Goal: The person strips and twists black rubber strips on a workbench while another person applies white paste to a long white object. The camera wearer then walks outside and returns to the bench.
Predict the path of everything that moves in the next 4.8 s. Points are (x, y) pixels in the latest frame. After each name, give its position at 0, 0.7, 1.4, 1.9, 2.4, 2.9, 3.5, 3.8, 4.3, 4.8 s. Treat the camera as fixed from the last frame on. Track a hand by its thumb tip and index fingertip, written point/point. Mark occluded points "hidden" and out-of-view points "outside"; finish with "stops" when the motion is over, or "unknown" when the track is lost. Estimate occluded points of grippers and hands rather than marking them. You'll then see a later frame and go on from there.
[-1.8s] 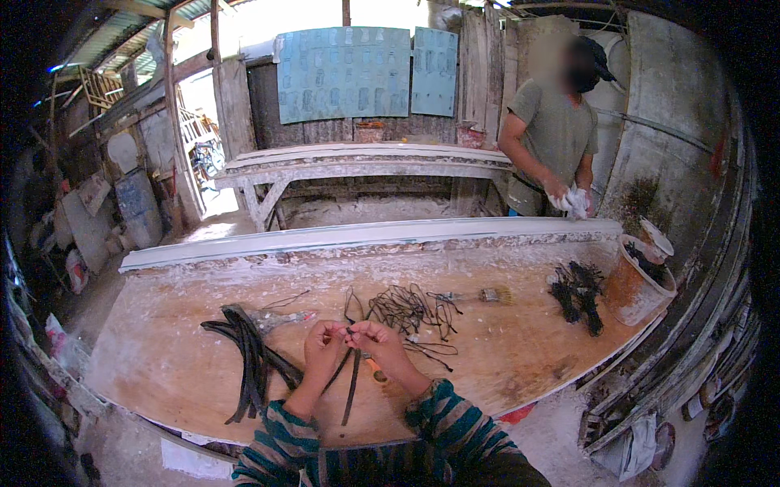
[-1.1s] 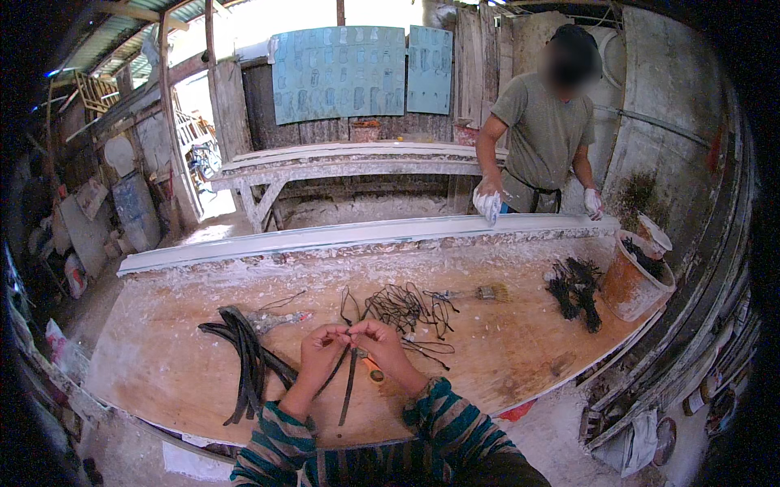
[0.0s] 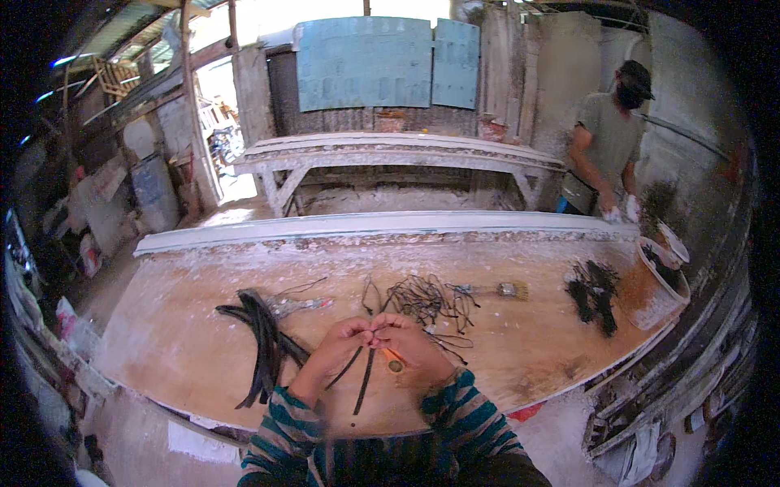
thin black rubber loop: (370, 331) (375, 333) (369, 330) (368, 328) (364, 328) (374, 295) (371, 301) (367, 302) (387, 310) (385, 300)
left hand: (372, 336)/(375, 335) (364, 333)/(371, 333) (364, 329)/(365, 328) (360, 327)/(360, 324) (359, 326)/(358, 324) (367, 297)/(365, 284) (352, 309)/(350, 299) (349, 302)/(348, 304) (385, 326)/(381, 330) (372, 313)/(363, 313)
right hand: (377, 332)/(374, 330) (388, 330)/(389, 324) (373, 327)/(375, 325) (370, 332)/(376, 329) (369, 336)/(371, 333) (372, 302)/(374, 302) (395, 293)/(394, 291) (396, 296)/(381, 288) (392, 303)/(395, 296) (406, 291)/(405, 285)

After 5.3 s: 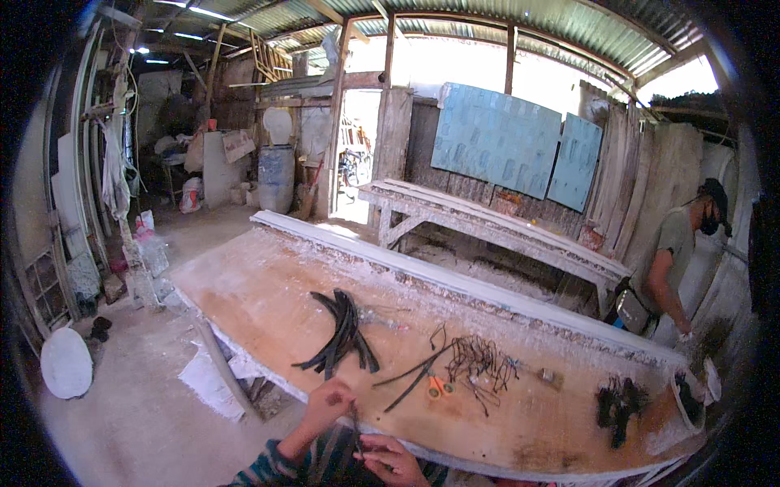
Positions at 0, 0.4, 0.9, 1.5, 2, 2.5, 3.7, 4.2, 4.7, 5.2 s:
thin black rubber loop: (357, 429) (358, 484) (393, 469) (181, 374) (115, 334) (109, 307) (138, 237) (163, 211) (187, 198) (239, 177)
left hand: (353, 400)/(353, 400) (350, 463)/(348, 460) outside (178, 360)/(173, 360) (116, 354)/(113, 355) (102, 318)/(99, 318) (130, 236)/(129, 238) (158, 211)/(156, 213) (188, 198)/(186, 198) (238, 178)/(238, 179)
right hand: (365, 462)/(362, 457) outside (411, 451)/(414, 451) (192, 395)/(189, 388) (113, 326)/(113, 322) (119, 300)/(117, 297) (145, 237)/(147, 236) (168, 210)/(169, 209) (186, 196)/(186, 200) (235, 177)/(236, 178)

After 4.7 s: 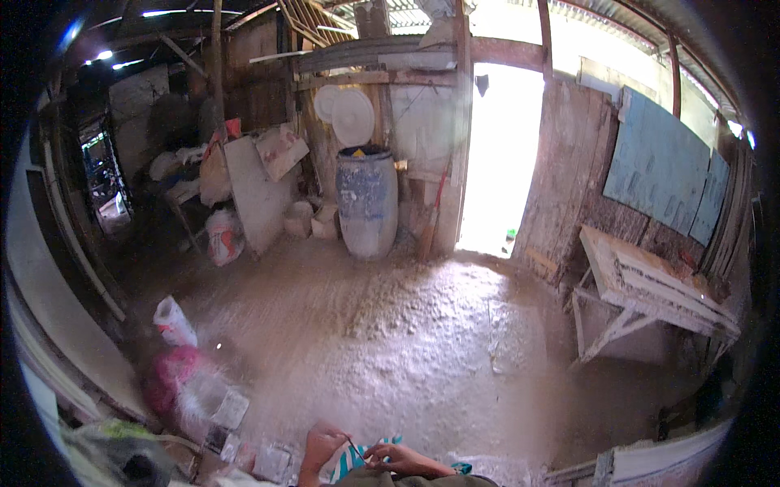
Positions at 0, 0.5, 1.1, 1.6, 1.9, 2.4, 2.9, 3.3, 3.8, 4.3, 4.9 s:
thin black rubber loop: (357, 449) (440, 313) (479, 223) (476, 191) (492, 180) (505, 162) (496, 161) (498, 150) (504, 148) (517, 146) (539, 147)
left hand: (348, 437)/(342, 435) (440, 317)/(435, 316) (473, 226)/(472, 225) (475, 192)/(473, 192) (491, 178)/(489, 178) (503, 164)/(503, 164) (491, 163)/(490, 162) (494, 151)/(492, 151) (503, 150)/(502, 150) (516, 147)/(516, 147) (537, 145)/(538, 146)
right hand: (371, 466)/(368, 466) (439, 325)/(441, 324) (485, 219)/(486, 218) (482, 191)/(480, 190) (494, 183)/(494, 183) (506, 161)/(505, 159) (501, 159)/(501, 161) (501, 148)/(500, 149) (508, 147)/(506, 146) (519, 144)/(519, 144) (539, 148)/(540, 148)

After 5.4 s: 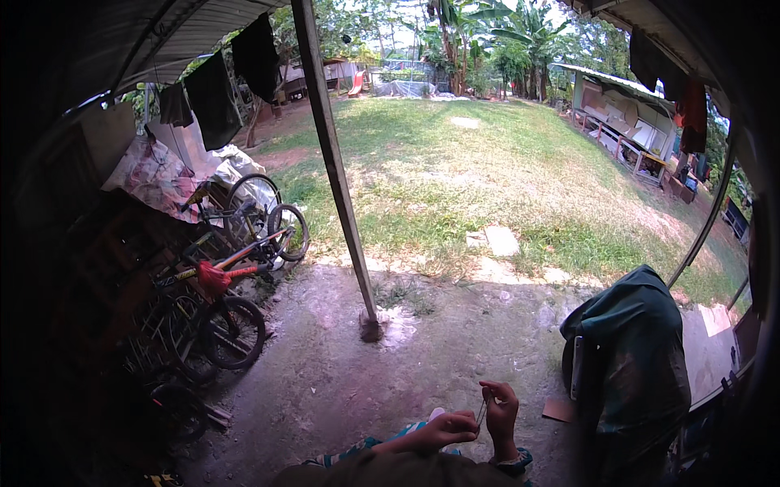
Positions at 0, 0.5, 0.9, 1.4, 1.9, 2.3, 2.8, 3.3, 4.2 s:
thin black rubber loop: (481, 412) (534, 285) (524, 234) (521, 196) (522, 166) (519, 153) (520, 153) (529, 149) (551, 171)
left hand: (473, 438)/(475, 437) (526, 286)/(523, 286) (513, 229)/(510, 230) (517, 195)/(515, 197) (518, 170)/(517, 171) (520, 154)/(520, 155) (529, 153)/(526, 155) (527, 148)/(527, 149) (553, 169)/(552, 168)
right hand: (483, 389)/(483, 384) (543, 286)/(547, 286) (537, 238)/(534, 238) (530, 196)/(526, 194) (527, 163)/(527, 163) (521, 151)/(522, 152) (514, 153)/(510, 151) (532, 151)/(532, 151) (549, 170)/(550, 174)

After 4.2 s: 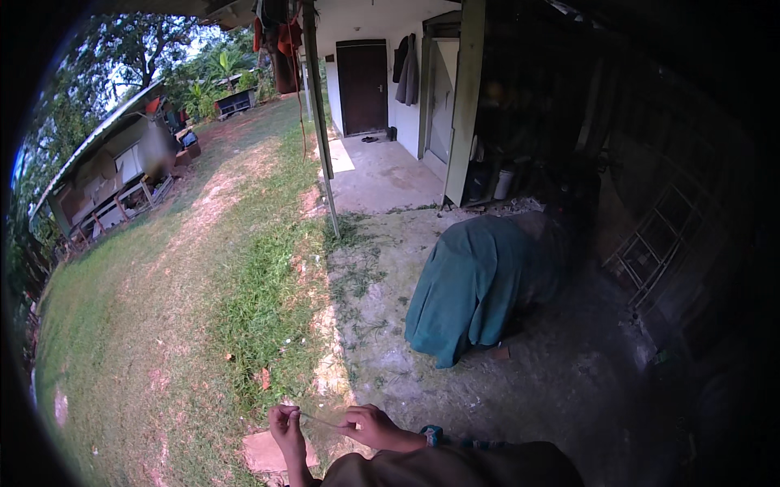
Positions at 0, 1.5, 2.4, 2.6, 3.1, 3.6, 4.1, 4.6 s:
thin black rubber loop: (318, 420) hidden hidden (739, 338) (737, 316) (734, 297) (730, 283) (730, 269)
left hand: (296, 411)/(293, 413) (705, 379)/(705, 377) (734, 331)/(734, 331) (737, 333)/(736, 334) (735, 313)/(735, 312) (731, 291)/(731, 290) (727, 281)/(727, 280) (726, 267)/(726, 266)
right hand: (338, 431)/(346, 428) (710, 393)/(711, 392) (738, 343)/(739, 341) (742, 343)/(742, 343) (741, 319)/(740, 320) (738, 293)/(737, 294) (733, 283)/(733, 285) (733, 271)/(732, 272)

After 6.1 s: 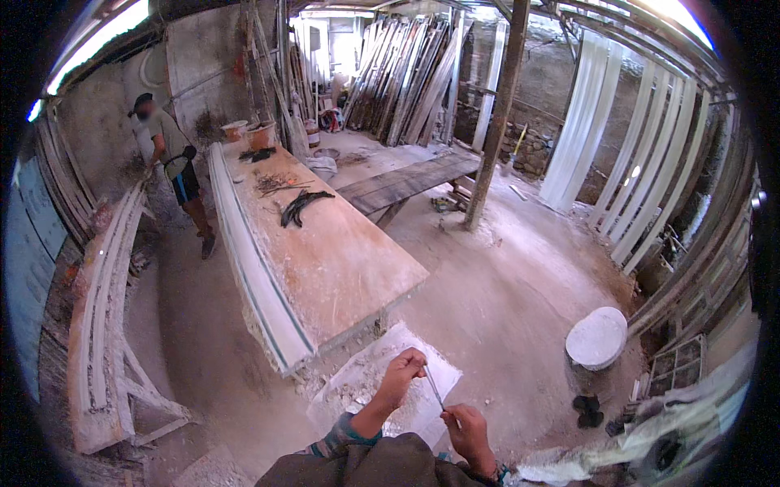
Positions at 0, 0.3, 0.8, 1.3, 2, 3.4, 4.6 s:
thin black rubber loop: (434, 388) (453, 315) (433, 252) (400, 209) hidden hidden hidden
split black rubber strip: (283, 189) (283, 189) (283, 189) (283, 189) (282, 186) (465, 273) (526, 484)
left hand: (420, 357)/(421, 365) (432, 289)/(435, 295) (412, 246)/(415, 250) (384, 209)/(388, 211) (348, 220)/(345, 222) (471, 257)/(467, 263) (532, 481)/(529, 480)
right hand: (442, 417)/(445, 415) (463, 333)/(465, 332) (452, 257)/(450, 254) (414, 207)/(413, 210) (298, 180)/(292, 178) (461, 256)/(460, 261) (522, 481)/(524, 469)

